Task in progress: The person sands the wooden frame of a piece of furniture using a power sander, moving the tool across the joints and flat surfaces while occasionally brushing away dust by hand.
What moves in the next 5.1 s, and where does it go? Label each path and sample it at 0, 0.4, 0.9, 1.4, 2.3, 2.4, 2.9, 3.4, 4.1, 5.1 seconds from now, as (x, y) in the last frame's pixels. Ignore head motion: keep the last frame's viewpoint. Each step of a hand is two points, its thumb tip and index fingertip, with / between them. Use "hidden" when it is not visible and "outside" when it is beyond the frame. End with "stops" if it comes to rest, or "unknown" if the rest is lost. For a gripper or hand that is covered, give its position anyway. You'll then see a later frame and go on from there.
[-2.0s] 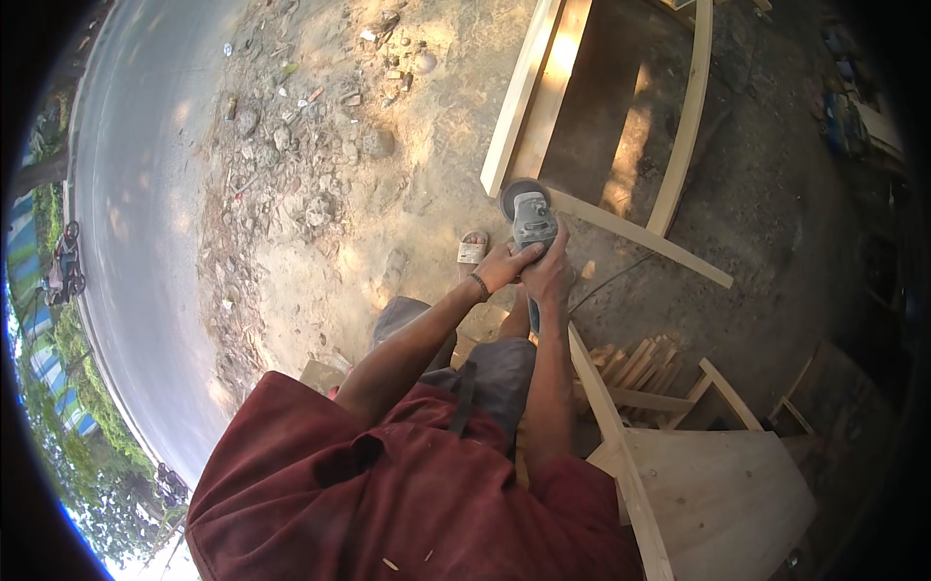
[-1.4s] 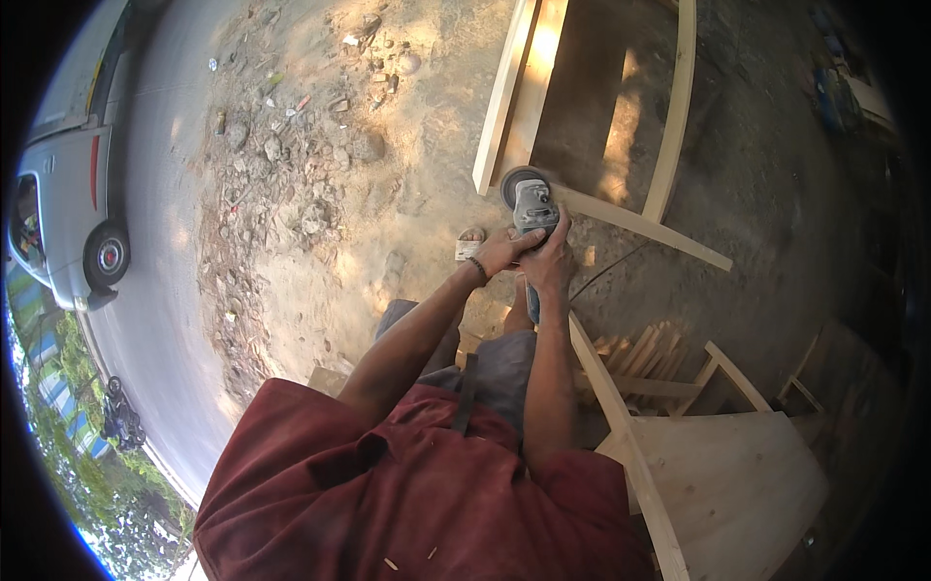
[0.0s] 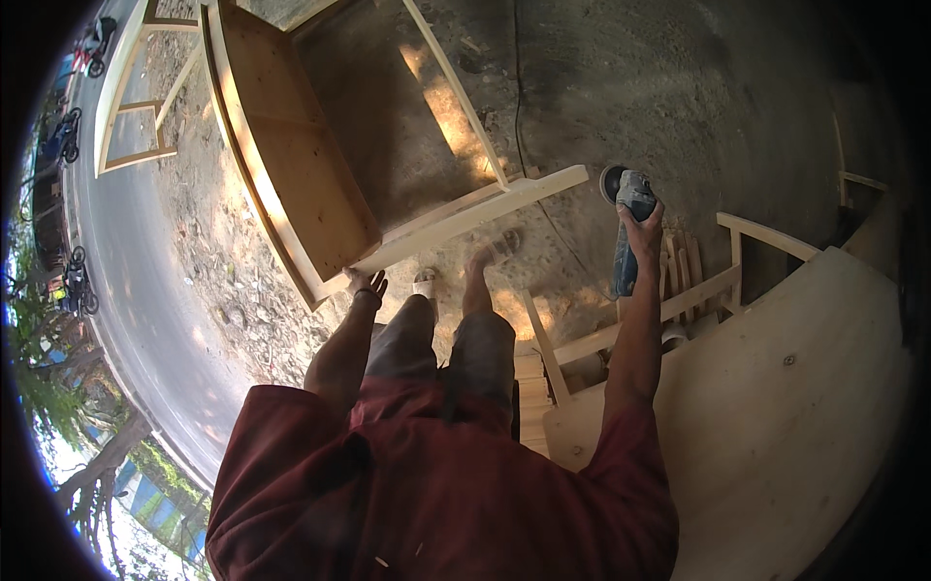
blue and grey power disc sander: (633, 221) (673, 247) (825, 98) outside (326, 5) (309, 30) (313, 230) (313, 227) (314, 233) (308, 223)
left hand: (342, 263)/(361, 267) (389, 226)/(405, 234) (422, 246)/(430, 261) (489, 205)/(491, 216) (492, 245)/(495, 242) (416, 245)/(418, 230) (312, 234)/(330, 214) (306, 232)/(326, 213) (311, 236)/(326, 220) (301, 227)/(314, 210)
right hand: (620, 206)/(652, 199) (684, 229)/(681, 224) (816, 79)/(819, 52) outside (325, 20)/(289, 21) (314, 49)/(275, 47) (319, 241)/(292, 234) (317, 237)/(291, 228) (316, 248)/(293, 237) (312, 229)/(287, 222)

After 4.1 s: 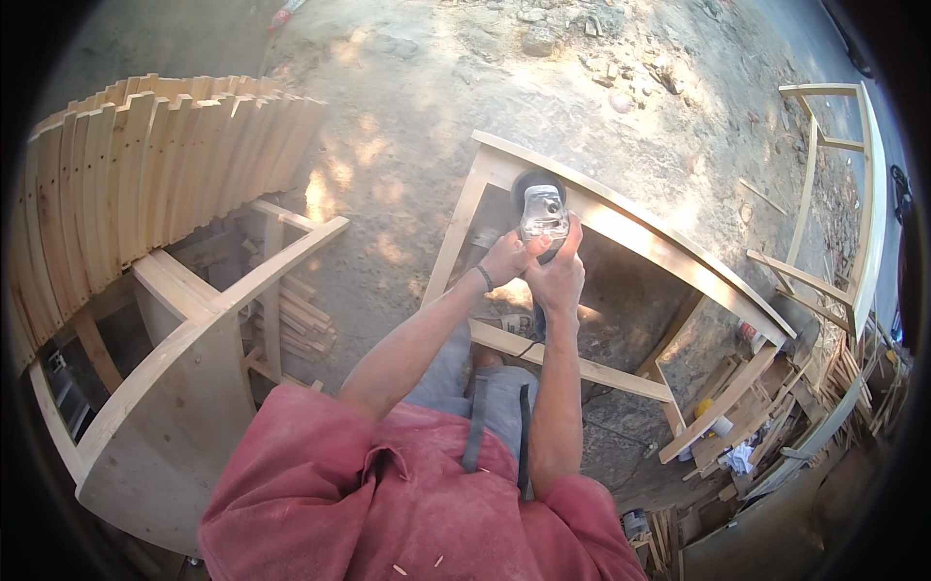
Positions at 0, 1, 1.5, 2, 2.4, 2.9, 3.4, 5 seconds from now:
blue and grey power disc sander: (545, 238) (560, 244) (640, 287) (591, 263) (565, 242) (622, 274) (674, 308) (658, 292)
left hand: (545, 238)/(548, 234) (562, 247)/(566, 240) (647, 294)/(640, 284) (591, 269)/(587, 262) (567, 249)/(571, 246) (626, 282)/(622, 275) (678, 313)/(671, 298) (666, 299)/(653, 291)
right hand: (528, 241)/(570, 215) (548, 250)/(588, 225) (628, 288)/(668, 279) (581, 270)/(622, 257) (557, 257)/(598, 232) (614, 285)/(652, 267) (665, 312)/(700, 301) (649, 303)/(684, 284)

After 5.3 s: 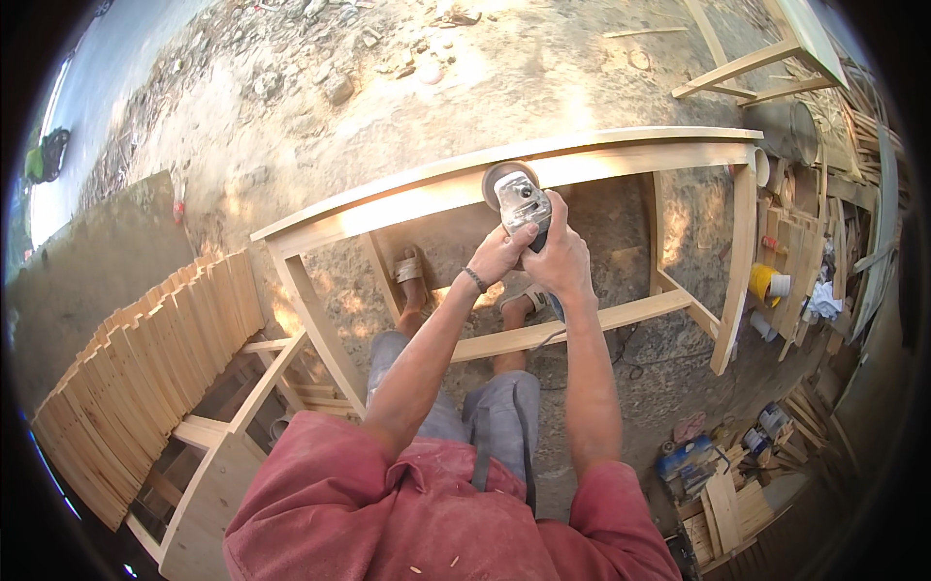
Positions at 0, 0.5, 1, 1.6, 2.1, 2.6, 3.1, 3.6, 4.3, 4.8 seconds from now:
blue and grey power disc sander: (528, 221) (583, 212) (637, 216) (490, 226) (672, 212) (691, 204) (594, 208) (680, 195) (702, 199) (600, 201)
left hand: (533, 224)/(537, 220) (589, 214)/(585, 212) (646, 217)/(628, 215) (493, 235)/(501, 249) (486, 127)/(475, 128) (488, 135)/(475, 143) (483, 122)/(473, 135) (479, 126)/(465, 138) (639, 205)/(634, 204) (613, 204)/(610, 202)
right hand: (524, 237)/(550, 192) (579, 225)/(607, 183) (626, 220)/(659, 191) (490, 248)/(519, 198) (654, 211)/(691, 185) (677, 200)/(711, 184) (583, 228)/(615, 178) (667, 207)/(697, 172) (688, 205)/(716, 176) (606, 220)/(619, 173)

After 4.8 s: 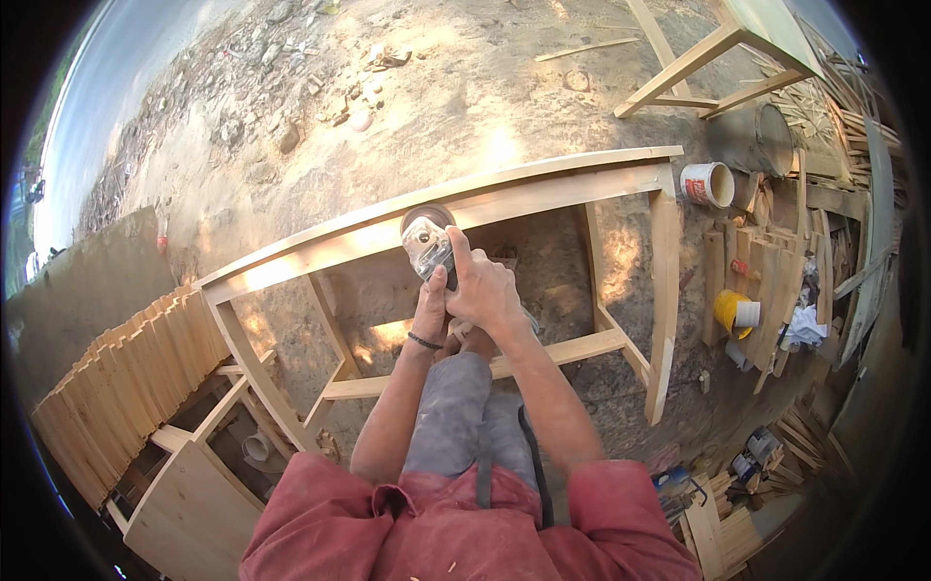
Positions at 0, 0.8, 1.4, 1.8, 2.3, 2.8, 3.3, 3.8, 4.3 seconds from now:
blue and grey power disc sander: (435, 260) (620, 237) (627, 231) (587, 231) (632, 223) (665, 221) (678, 220) (616, 227) (665, 227)
left hand: (440, 264)/(461, 256) (630, 244)/(619, 239) (637, 237)/(629, 239) (598, 240)/(599, 238) (644, 236)/(639, 232) (672, 231)/(660, 229) (684, 229)/(671, 231) (631, 240)/(626, 233) (673, 238)/(658, 239)
right hand: (439, 280)/(459, 227) (618, 246)/(648, 213) (625, 241)/(656, 212) (591, 251)/(617, 208) (637, 244)/(658, 205) (669, 229)/(691, 199) (680, 227)/(702, 202) (624, 248)/(646, 210) (667, 238)/(692, 217)

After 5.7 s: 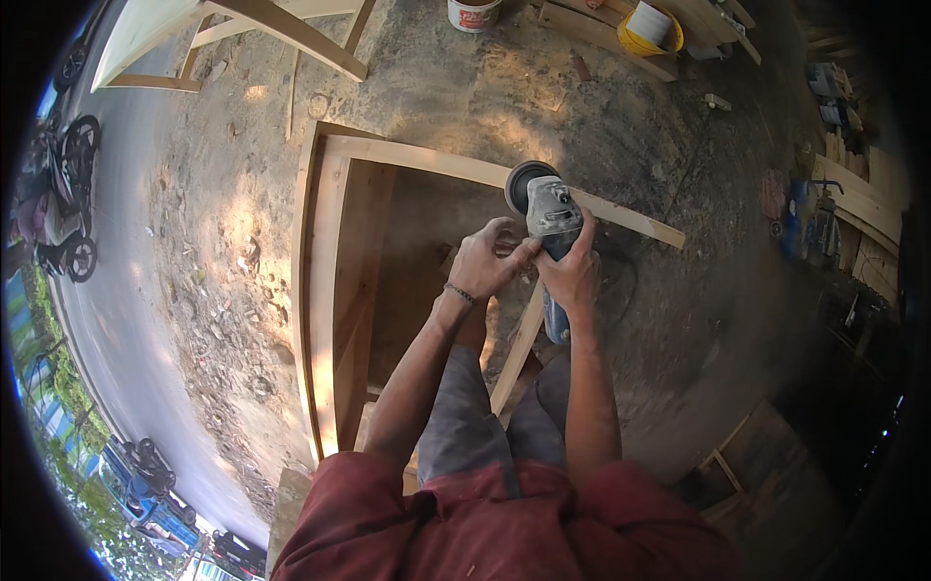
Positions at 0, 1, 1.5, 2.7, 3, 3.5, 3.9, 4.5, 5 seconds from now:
blue and grey power disc sander: (556, 235) (654, 268) (505, 212) (435, 194) (409, 168) (385, 184) (372, 233) (387, 172) (405, 163)
left hand: (519, 238)/(498, 220) (330, 230)/(286, 213) (335, 228)/(291, 210) (360, 240)/(331, 224) (400, 192)/(427, 188) (381, 183)/(407, 177) (374, 234)/(394, 216) (388, 170)/(410, 161) (410, 163)/(422, 156)
right hand: (528, 242)/(580, 204) (645, 259)/(680, 257) (484, 223)/(537, 184) (414, 209)/(451, 151) (383, 187)/(409, 124) (377, 206)/(375, 145) (378, 250)/(359, 195) (387, 187)/(367, 136) (399, 185)/(390, 126)

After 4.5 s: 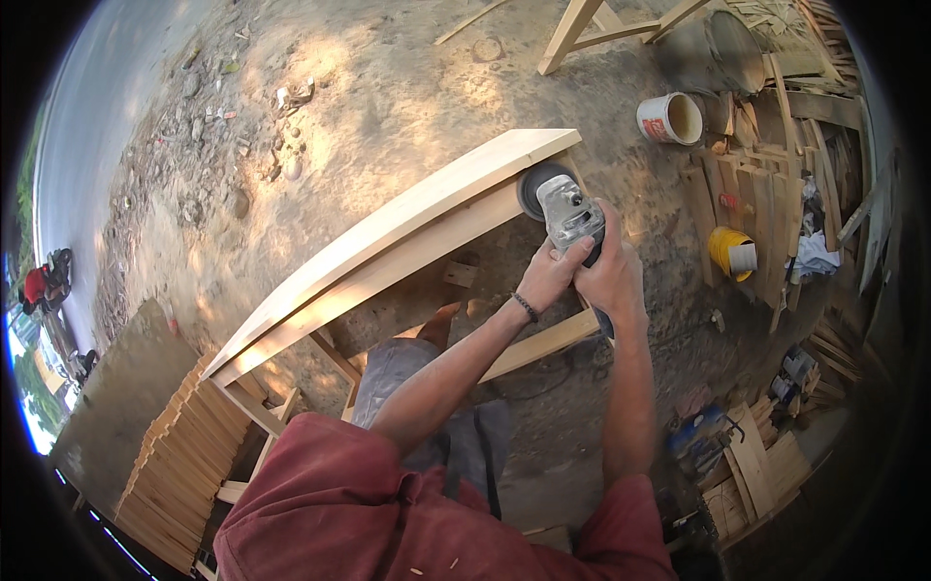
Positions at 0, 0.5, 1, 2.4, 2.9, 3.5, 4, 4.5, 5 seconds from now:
blue and grey power disc sander: (577, 232) (591, 238) (524, 265) (551, 273) (588, 388) (580, 448) (489, 350) (375, 294) (609, 185)
left hand: (588, 240)/(584, 230) (599, 247)/(592, 235) (530, 278)/(533, 262) (430, 251)/(405, 201) (416, 232)/(388, 181) (418, 221)/(387, 169) (356, 280)/(314, 256) (341, 316)/(299, 285) (330, 316)/(300, 286)
right hand: (573, 248)/(600, 199) (577, 252)/(617, 211) (517, 282)/(551, 238) (529, 261)/(593, 269) (580, 380)/(614, 392) (589, 446)/(596, 449) (466, 360)/(514, 324) (367, 306)/(383, 247) (586, 177)/(639, 142)

